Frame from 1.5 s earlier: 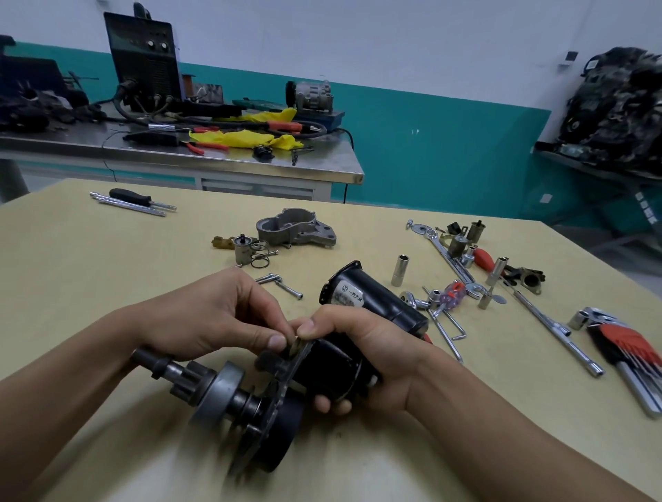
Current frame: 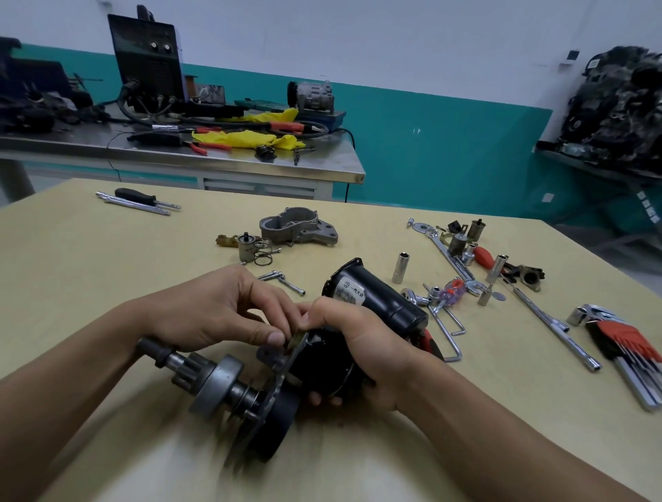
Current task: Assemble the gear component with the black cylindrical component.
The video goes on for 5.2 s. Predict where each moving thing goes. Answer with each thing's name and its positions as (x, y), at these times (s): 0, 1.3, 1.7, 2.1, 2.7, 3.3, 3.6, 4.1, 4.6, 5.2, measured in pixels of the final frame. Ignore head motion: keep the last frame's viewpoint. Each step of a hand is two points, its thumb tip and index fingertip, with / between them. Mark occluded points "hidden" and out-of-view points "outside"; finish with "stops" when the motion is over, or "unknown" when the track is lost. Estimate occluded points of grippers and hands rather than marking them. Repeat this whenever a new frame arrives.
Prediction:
pinion gear shaft with metal mounting plate: (234, 395) (255, 374) (264, 364) (251, 375) (236, 372) stops
short black solenoid cylinder: (326, 364) (333, 333) (339, 320) (324, 327) (313, 318) stops
left hand: (282, 341)/(288, 343) (285, 317)/(295, 318) (297, 307)/(307, 304) (280, 323)/(284, 323) (254, 303)/(258, 306) (275, 313)/(283, 312) (277, 317)/(284, 318) (275, 320)/(279, 322) stops
right hand: (302, 330)/(275, 342) (315, 322)/(304, 238) (327, 319)/(310, 231) (308, 331)/(286, 236) (296, 323)/(275, 229) (297, 326)/(279, 231) (297, 326)/(278, 232) (293, 324)/(276, 241) (292, 327)/(271, 244) (289, 325)/(268, 242)

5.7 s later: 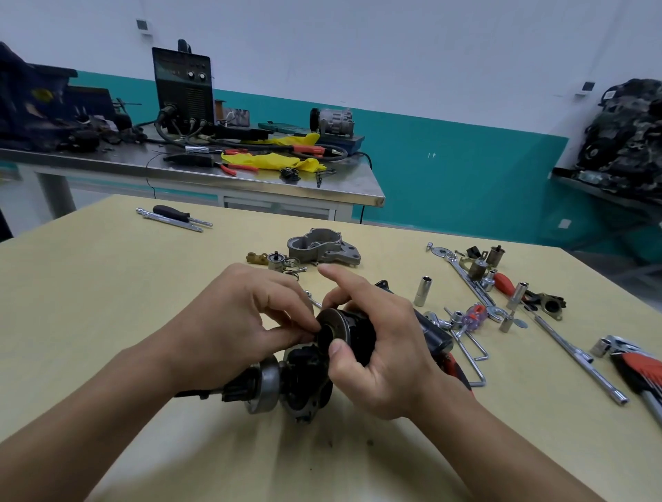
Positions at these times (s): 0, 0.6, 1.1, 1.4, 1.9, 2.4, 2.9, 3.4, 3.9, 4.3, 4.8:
right hand: (330, 340)/(312, 262) (330, 337)/(314, 262) (331, 336)/(315, 261) (332, 339)/(316, 262) (333, 336)/(316, 313) (333, 334)/(318, 314) (333, 334)/(320, 311) (336, 334)/(321, 314) (335, 332)/(318, 313) (336, 335)/(317, 315) (336, 338)/(314, 321)

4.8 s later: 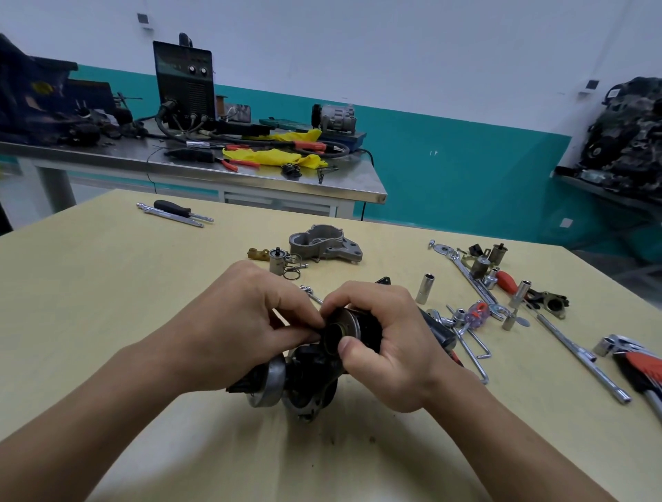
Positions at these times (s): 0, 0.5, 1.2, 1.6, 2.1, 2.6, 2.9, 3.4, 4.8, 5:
short black solenoid cylinder: (358, 331) (362, 338) (363, 352) (364, 353) (362, 350) stops
left hand: (312, 336)/(332, 331) (313, 339)/(331, 333) (317, 352)/(335, 348) (319, 352)/(338, 350) (325, 354)/(339, 349) (312, 358)/(328, 352) (317, 354)/(333, 351) (330, 351)/(330, 352) (302, 362)/(324, 357) (316, 352)/(327, 343)
right hand: (339, 334)/(317, 317) (345, 348)/(308, 292) (352, 371)/(302, 283) (352, 374)/(304, 280) (346, 370)/(306, 275) (346, 370)/(309, 272) (345, 365)/(311, 271) (346, 367)/(310, 270) (339, 366)/(310, 268) (336, 364)/(310, 267)

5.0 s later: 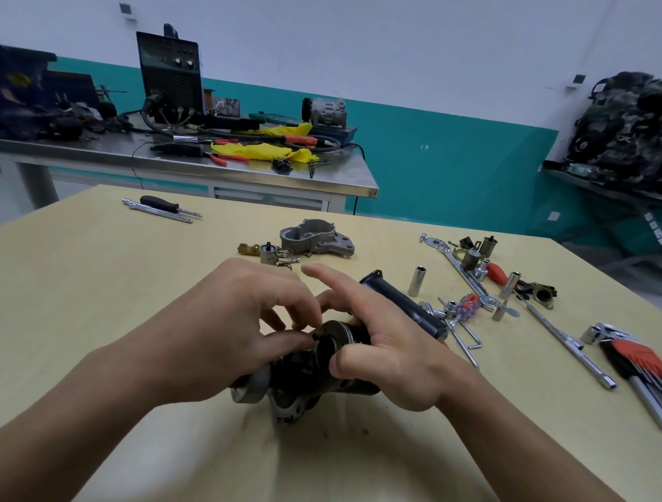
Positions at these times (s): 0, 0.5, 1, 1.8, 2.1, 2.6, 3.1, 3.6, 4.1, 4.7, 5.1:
pinion gear shaft with metal mounting plate: (277, 380) (276, 381) (276, 380) (284, 368) (285, 357) (277, 351) (288, 349) (284, 335) (282, 335) (274, 339) (277, 339)
short black solenoid cylinder: (352, 340) (350, 341) (350, 341) (367, 371) (363, 367) (357, 369) (341, 370) stops
left hand: (308, 346)/(318, 336) (304, 346)/(324, 344) (308, 344)/(322, 346) (282, 281)/(288, 272) (296, 281)/(321, 281) (307, 276)/(315, 273) (314, 302)/(327, 302) (316, 340)/(330, 338) (315, 336)/(330, 342) (316, 333)/(332, 333) (324, 335)/(330, 350)
right hand: (328, 357)/(300, 260) (329, 359)/(300, 262) (329, 358)/(302, 263) (349, 345)/(335, 243) (354, 340)/(340, 250) (350, 336)/(336, 258) (341, 331)/(331, 281) (344, 326)/(332, 285) stops

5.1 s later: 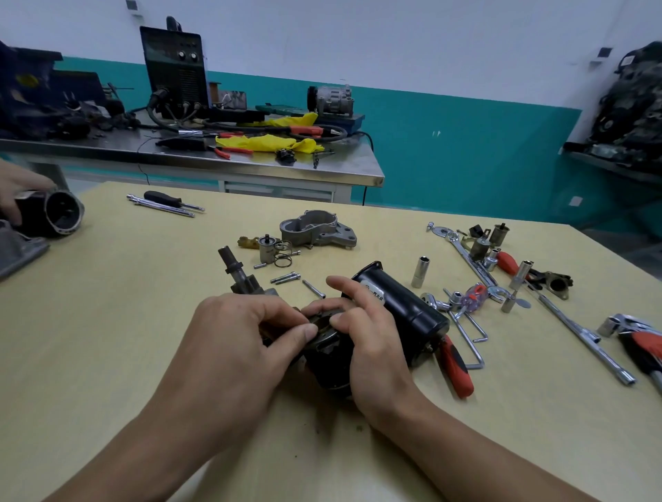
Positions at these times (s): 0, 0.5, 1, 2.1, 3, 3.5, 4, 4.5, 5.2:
left hand: (315, 329)/(317, 345) (309, 326)/(319, 313) (313, 329)/(323, 317) (302, 335)/(315, 313) (306, 332)/(321, 299) (318, 327)/(318, 303) (306, 331)/(321, 316) (314, 329)/(323, 301) (313, 329)/(319, 295)

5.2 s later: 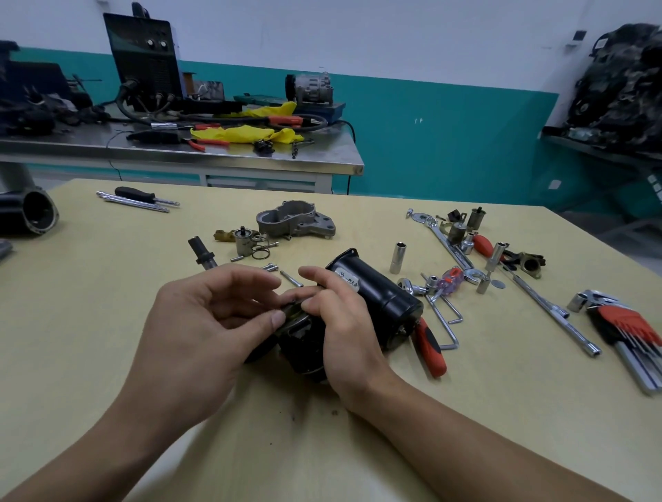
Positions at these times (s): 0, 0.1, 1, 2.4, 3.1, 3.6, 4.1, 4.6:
pinion gear shaft with metal mounting plate: (242, 321) (241, 320) (256, 274) (271, 301) stops
short black solenoid cylinder: (304, 348) (303, 348) (315, 334) (324, 375) (323, 371) stops
screwdriver with red and clear handle: (450, 282) (450, 282) (450, 282) (448, 282) (407, 209) (353, 267) (348, 274) (343, 271)
left hand: (284, 318)/(287, 283) (281, 321)/(285, 287) (288, 350)/(265, 244) (322, 378)/(308, 287) (317, 371)/(302, 286) (319, 373)/(303, 289) (321, 367)/(300, 289) (322, 365)/(300, 288)
right hand: (305, 304)/(293, 270) (306, 304)/(293, 271) (328, 299)/(312, 251) (461, 248)/(468, 255) (398, 204)/(400, 201) (355, 272)/(336, 243) (296, 251)/(364, 254) (285, 255)/(362, 250)

